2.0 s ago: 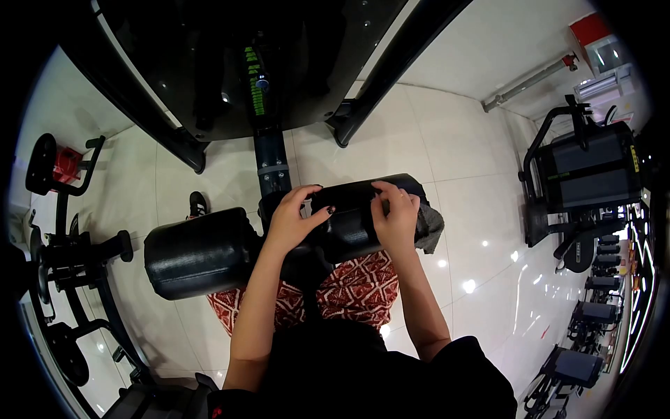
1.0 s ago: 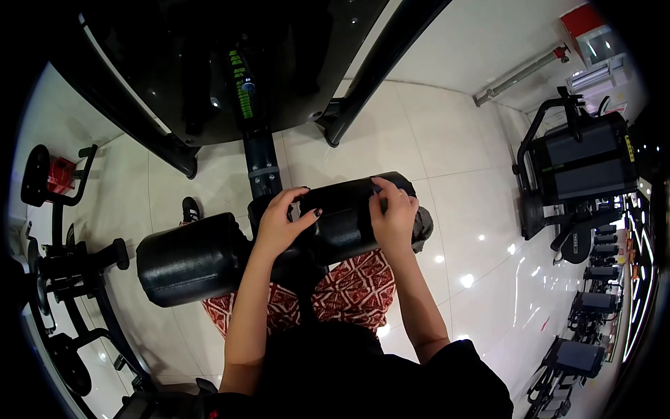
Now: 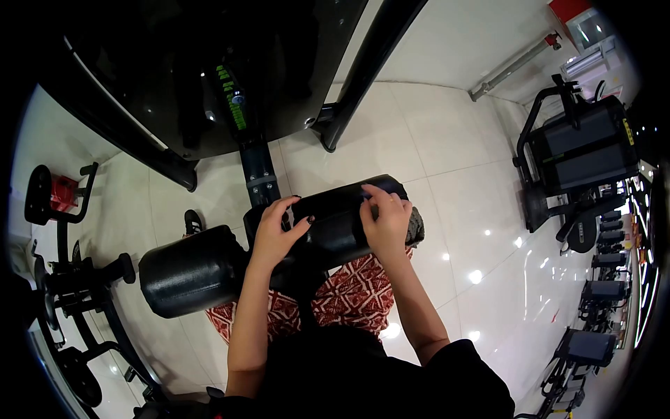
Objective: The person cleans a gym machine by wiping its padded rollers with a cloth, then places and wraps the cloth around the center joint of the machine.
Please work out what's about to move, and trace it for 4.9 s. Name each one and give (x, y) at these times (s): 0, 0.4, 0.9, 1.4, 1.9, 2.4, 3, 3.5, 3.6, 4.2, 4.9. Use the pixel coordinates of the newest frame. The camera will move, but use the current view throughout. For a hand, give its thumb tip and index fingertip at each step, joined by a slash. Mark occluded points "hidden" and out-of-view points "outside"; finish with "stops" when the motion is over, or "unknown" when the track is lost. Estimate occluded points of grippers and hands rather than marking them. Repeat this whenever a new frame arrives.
gray cleaning cloth: (415, 227) (420, 229) (416, 220) (415, 220) (414, 215) (413, 211) hidden hidden hidden hidden hidden
left hand: (309, 220)/(298, 200) (349, 213)/(340, 194) (344, 210)/(337, 196) (343, 210)/(337, 195) (343, 211)/(337, 196) (341, 210)/(334, 194) (341, 210)/(334, 195) (341, 211)/(334, 196) (343, 211)/(336, 197) (341, 210)/(335, 195) (340, 206)/(332, 194)
right hand: (367, 203)/(365, 188) (372, 204)/(371, 191) (370, 204)/(369, 190) (373, 201)/(374, 187) (379, 200)/(378, 187) (365, 210)/(361, 197) (386, 193)/(385, 179) (385, 198)/(382, 183) (386, 199)/(384, 183) (395, 195)/(392, 183) (397, 191)/(393, 178)

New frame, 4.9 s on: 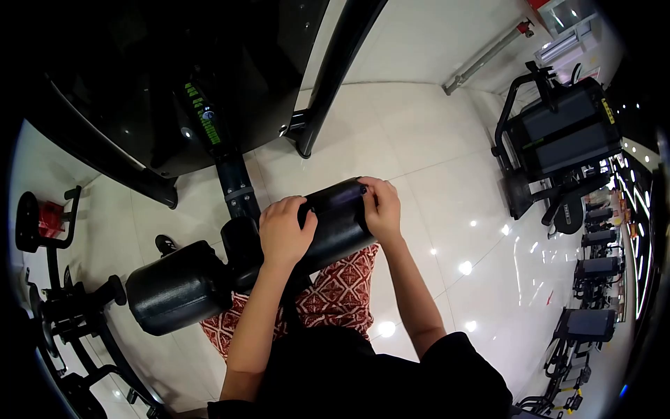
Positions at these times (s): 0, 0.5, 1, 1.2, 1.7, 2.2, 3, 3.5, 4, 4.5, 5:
gray cleaning cloth: hidden (375, 193) (381, 205) (382, 202) (381, 203) hidden hidden hidden (320, 152) (232, 230) (239, 239)
left hand: (310, 212)/(302, 201) (313, 221)/(307, 206) (317, 229)/(310, 211) (317, 229)/(311, 210) unknown
right hand: (366, 192)/(360, 180) (375, 197)/(376, 185) (389, 203)/(396, 196) (388, 202)/(395, 196) (382, 200)/(391, 194) (374, 199)/(377, 192) (371, 195)/(373, 185) (388, 170)/(391, 158) (338, 62)/(334, 44) (214, 199)/(202, 180) (243, 217)/(239, 207)

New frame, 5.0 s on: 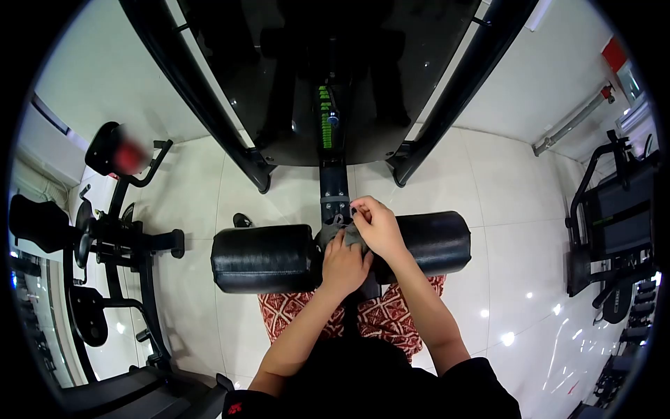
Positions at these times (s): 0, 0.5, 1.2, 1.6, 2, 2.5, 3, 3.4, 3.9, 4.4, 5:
gray cleaning cloth: (343, 233) (331, 224) (348, 239) (341, 229) (331, 224) (346, 234) (339, 229) (333, 227) (348, 241) (334, 227) (355, 239)
left hand: (369, 254)/(358, 234) (364, 231)/(357, 220) (359, 258)/(354, 241) (363, 236)/(356, 223) (366, 227)/(359, 213) (365, 253)/(352, 230) (368, 239)/(359, 223) (368, 231)/(356, 214) (368, 262)/(357, 241) (366, 227)/(357, 214) (363, 250)/(356, 226)

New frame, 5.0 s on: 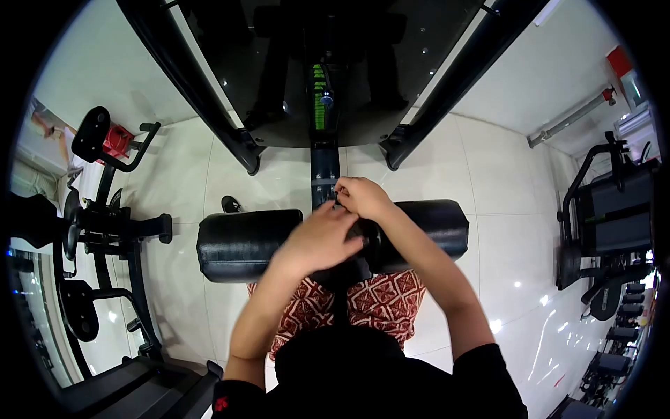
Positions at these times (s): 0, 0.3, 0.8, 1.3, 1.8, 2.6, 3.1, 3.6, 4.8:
gray cleaning cloth: (348, 224) (336, 233) (336, 237) (335, 226) (337, 232) (337, 232) (334, 205) (334, 204) (334, 196)
left hand: (357, 237)/(349, 212) (328, 209)/(319, 196) (327, 203)/(321, 193) (324, 202)/(319, 193) (323, 215)/(324, 200) (319, 231)/(320, 215) (318, 198)/(318, 185) (315, 200)/(316, 197) (330, 192)/(328, 199)
right hand: (341, 194)/(340, 189) (343, 215)/(342, 202) (347, 213)/(346, 207) (341, 195)/(342, 191) (342, 212)/(336, 204) (342, 226)/(334, 202) (332, 197)/(333, 184) (331, 201)/(331, 182) (340, 208)/(337, 192)

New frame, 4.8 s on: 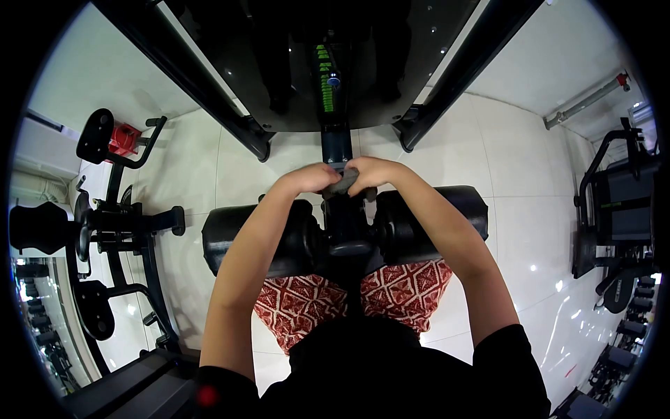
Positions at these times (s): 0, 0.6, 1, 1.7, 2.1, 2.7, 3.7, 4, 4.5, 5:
gray cleaning cloth: (344, 183) (345, 171) (344, 187) (343, 177) (343, 179) (342, 188) (342, 183) (339, 190) (342, 187) (343, 205)
left hand: (341, 179)/(338, 186) (331, 180)/(331, 169) (334, 199)/(331, 190) (333, 186)/(329, 180) (334, 189)/(329, 186) (336, 191)/(328, 194) (329, 192)/(322, 190) (324, 197)/(321, 191) (323, 194)/(324, 180) (326, 210)/(325, 199)
right hand: (352, 197)/(348, 179) (347, 185)/(350, 167) (354, 203)/(344, 183) (348, 188)/(340, 174) (349, 190)/(340, 177) (352, 194)/(351, 187) (349, 194)/(336, 162) (352, 202)/(333, 172) (344, 193)/(335, 175) (348, 208)/(338, 192)

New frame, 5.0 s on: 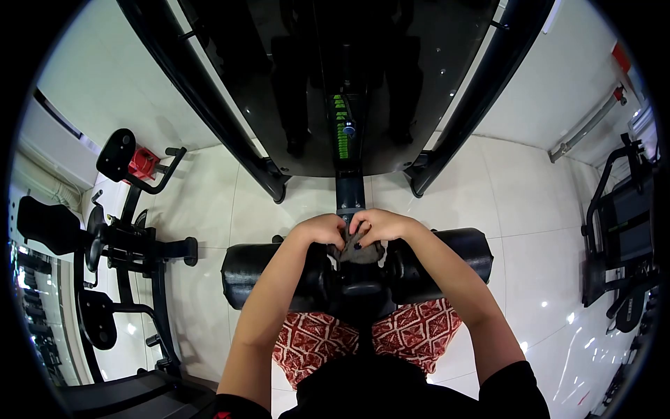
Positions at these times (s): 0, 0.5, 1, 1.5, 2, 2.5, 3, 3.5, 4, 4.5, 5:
gray cleaning cloth: (357, 248) (357, 258) (357, 240) (361, 236) (360, 234) (358, 248) (358, 244) (355, 242) (357, 235) (360, 267) (358, 251)
left hand: (341, 253)/(340, 243) (345, 258)/(342, 249) (345, 243)/(341, 233) (347, 234)/(345, 222) (344, 231)/(344, 219) (346, 250)/(345, 236) (349, 241)/(344, 233) (345, 242)/(339, 228) (347, 232)/(342, 224) (351, 273)/(345, 259) (354, 250)/(349, 241)
right hand: (361, 251)/(352, 237) (368, 257)/(361, 246) (366, 241)/(362, 226) (365, 237)/(364, 221) (361, 233)/(360, 218) (368, 249)/(363, 236) (368, 246)/(362, 232) (367, 245)/(362, 229) (366, 239)/(362, 224) (375, 273)/(366, 257) (370, 253)/(364, 240)

